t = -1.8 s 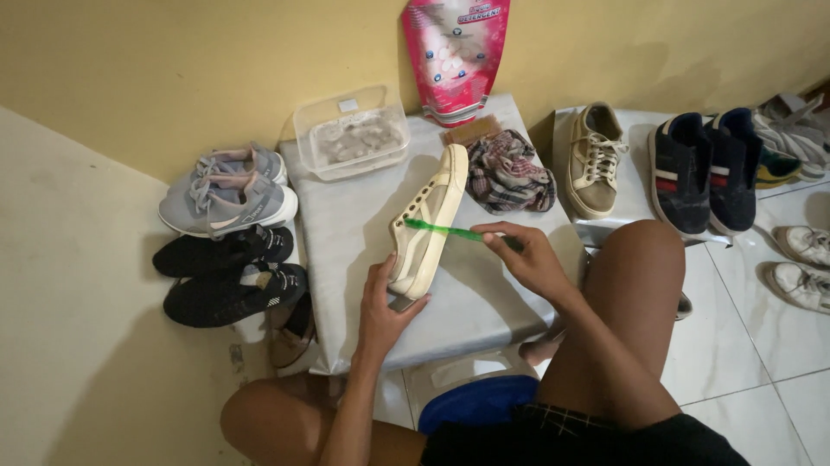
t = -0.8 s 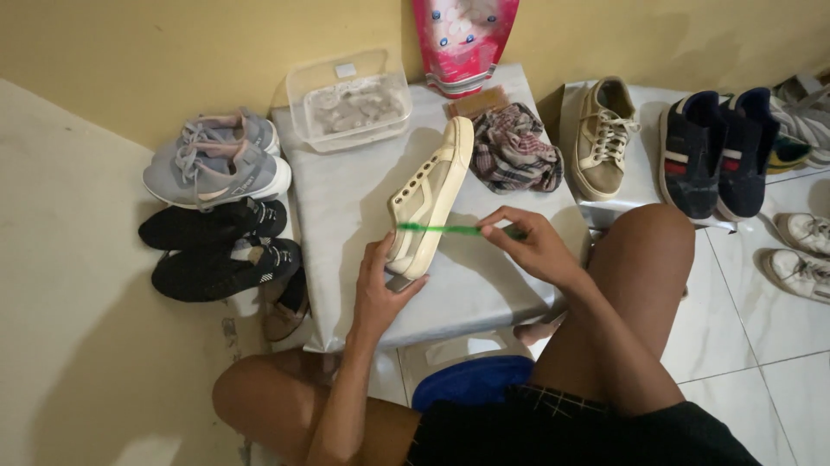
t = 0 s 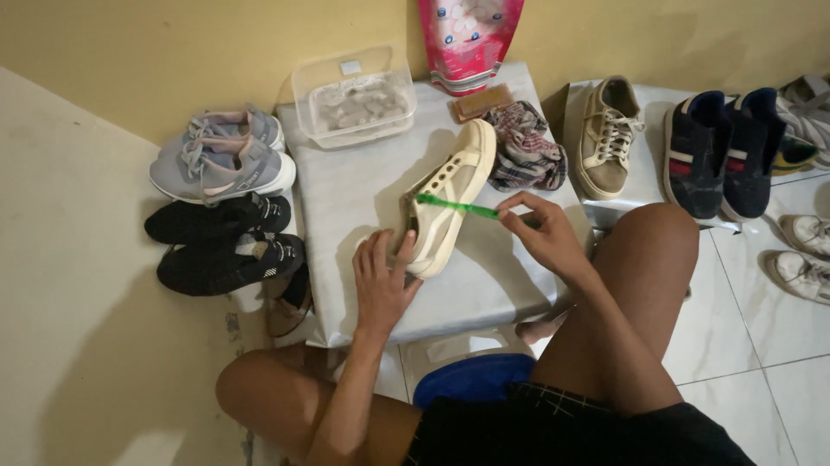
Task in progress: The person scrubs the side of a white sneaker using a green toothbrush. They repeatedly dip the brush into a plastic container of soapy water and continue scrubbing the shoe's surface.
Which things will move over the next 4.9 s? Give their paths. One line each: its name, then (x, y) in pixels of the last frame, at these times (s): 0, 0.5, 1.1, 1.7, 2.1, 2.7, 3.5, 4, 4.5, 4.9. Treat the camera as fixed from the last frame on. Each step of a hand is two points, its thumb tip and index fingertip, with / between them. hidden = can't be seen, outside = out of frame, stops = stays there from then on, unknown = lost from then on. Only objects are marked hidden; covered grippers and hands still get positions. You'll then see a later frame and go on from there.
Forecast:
green toothbrush: (475, 210) (473, 217) (465, 213) (450, 235) (438, 252) (441, 248) (464, 221) (446, 254) (449, 232) (454, 229)
left hand: (420, 273)/(414, 232) (415, 273)/(400, 240) (415, 269)/(389, 238) stops
right hand: (501, 213)/(492, 207) (502, 218)/(496, 219) (489, 216)/(474, 211) (474, 235)/(461, 230) (463, 247)/(450, 241) (465, 246)/(450, 240) (482, 225)/(477, 219) (464, 254)/(454, 245) (471, 235)/(460, 229) (476, 231)/(466, 224)

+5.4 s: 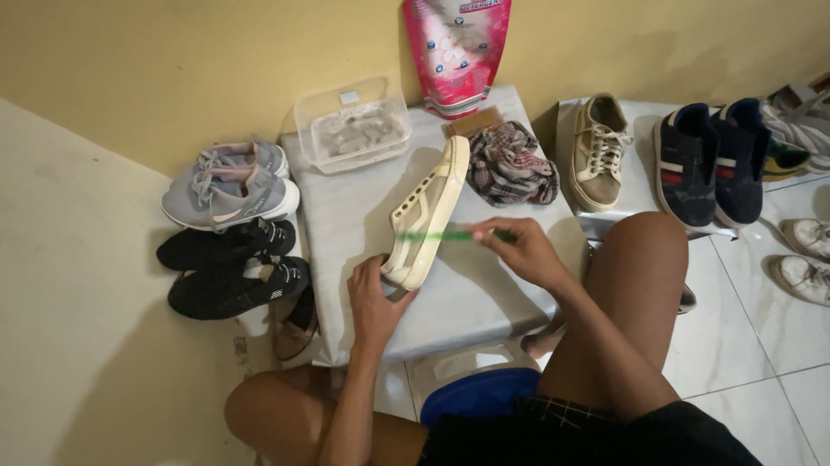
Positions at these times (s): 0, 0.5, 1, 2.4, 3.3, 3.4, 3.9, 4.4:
green toothbrush: (455, 236) (451, 152) (383, 135) (463, 198) (478, 217) (481, 206) (477, 220) (476, 206)
left hand: (416, 287)/(387, 258) (416, 288)/(389, 259) (416, 292)/(389, 258) (428, 292)/(390, 259) stops
right hand: (475, 240)/(467, 236) (474, 159)/(468, 153) (390, 128)/(389, 125) (485, 186)/(482, 198) (500, 207)/(494, 207) (499, 199)/(494, 201) (497, 213)/(493, 211) (496, 201)/(492, 197)

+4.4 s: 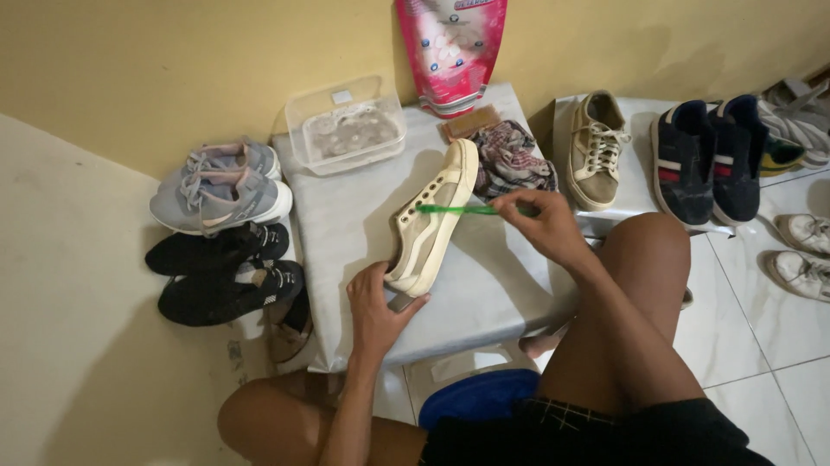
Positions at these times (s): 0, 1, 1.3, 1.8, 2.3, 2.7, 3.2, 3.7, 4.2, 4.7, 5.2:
green toothbrush: (475, 210) (464, 218) (457, 241) (457, 226) (455, 242) (450, 244) (440, 265) (443, 251) (445, 260) (451, 247) (455, 243)
right hand: (495, 204)/(490, 200) (486, 213)/(479, 210) (476, 231)/(471, 227) (478, 222)/(475, 218) (471, 234)/(468, 233) (470, 235)/(465, 233) (456, 260)/(451, 254) (462, 244)/(459, 241) (464, 249)/(463, 248) (469, 238)/(468, 237) (475, 234)/(471, 233)

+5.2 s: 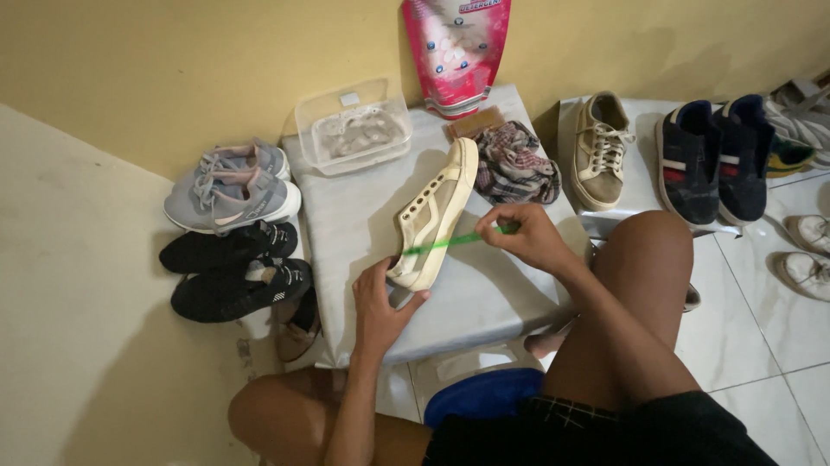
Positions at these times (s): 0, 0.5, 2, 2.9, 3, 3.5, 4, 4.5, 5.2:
green toothbrush: (459, 239) (464, 244) (475, 221) (480, 218) (478, 208) (466, 227) (464, 239) (468, 231) (458, 240)
right hand: (478, 231)/(475, 229) (482, 235)/(479, 232) (493, 211)/(490, 209) (497, 206)/(495, 206) (498, 201)/(495, 202) (482, 222)/(477, 221) (483, 226)/(478, 227) (484, 223)/(479, 223) (477, 228)/(472, 227)

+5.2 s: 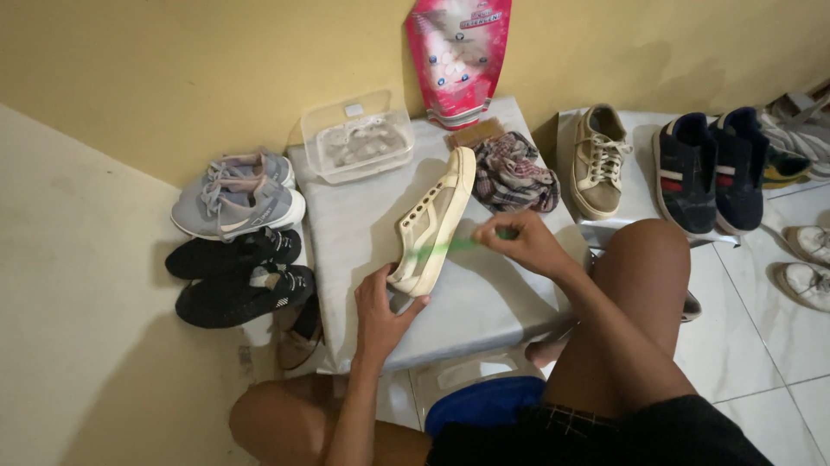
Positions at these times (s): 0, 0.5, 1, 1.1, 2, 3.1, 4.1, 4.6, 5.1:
green toothbrush: (459, 245) (460, 228) (449, 248) (446, 257) (465, 229) (467, 226) (452, 251) (462, 251) (458, 255)
right hand: (477, 233)/(473, 232) (478, 224)/(474, 224) (466, 244)/(462, 244) (465, 252)/(460, 251) (486, 224)/(484, 221) (485, 222)/(481, 220) (470, 248)/(467, 246) (479, 246)/(474, 243) (472, 249)/(468, 246)

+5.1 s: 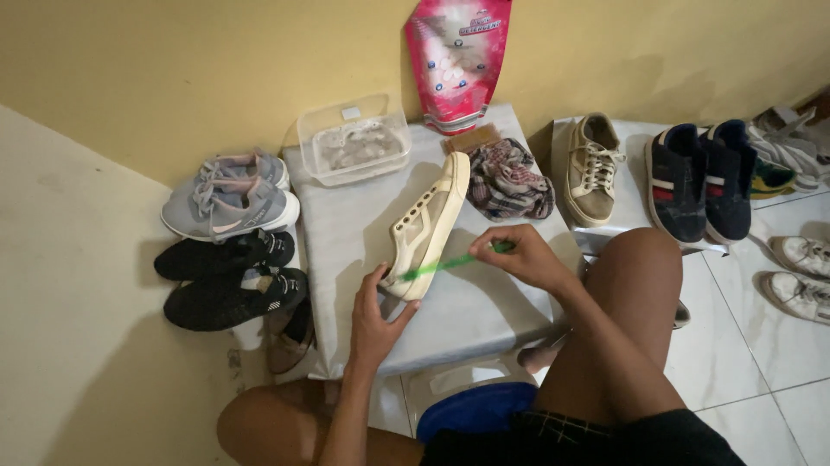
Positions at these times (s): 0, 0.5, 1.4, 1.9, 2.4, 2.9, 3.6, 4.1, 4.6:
green toothbrush: (455, 261) (440, 263) (460, 235) (468, 221) (453, 248) (450, 249) (463, 227) stops
left hand: (421, 302)/(385, 264) (421, 302)/(378, 261) (421, 303)/(380, 261) (420, 302)/(388, 265) (422, 300)/(393, 262) (418, 301)/(381, 282) (412, 297)/(385, 269) (419, 297)/(386, 280) (421, 297)/(385, 279)
right hand: (469, 255)/(466, 253) (457, 257)/(451, 253) (477, 236)/(475, 228) (487, 222)/(485, 216) (469, 244)/(468, 241) (467, 247)/(462, 245) (484, 227)/(480, 223) stops

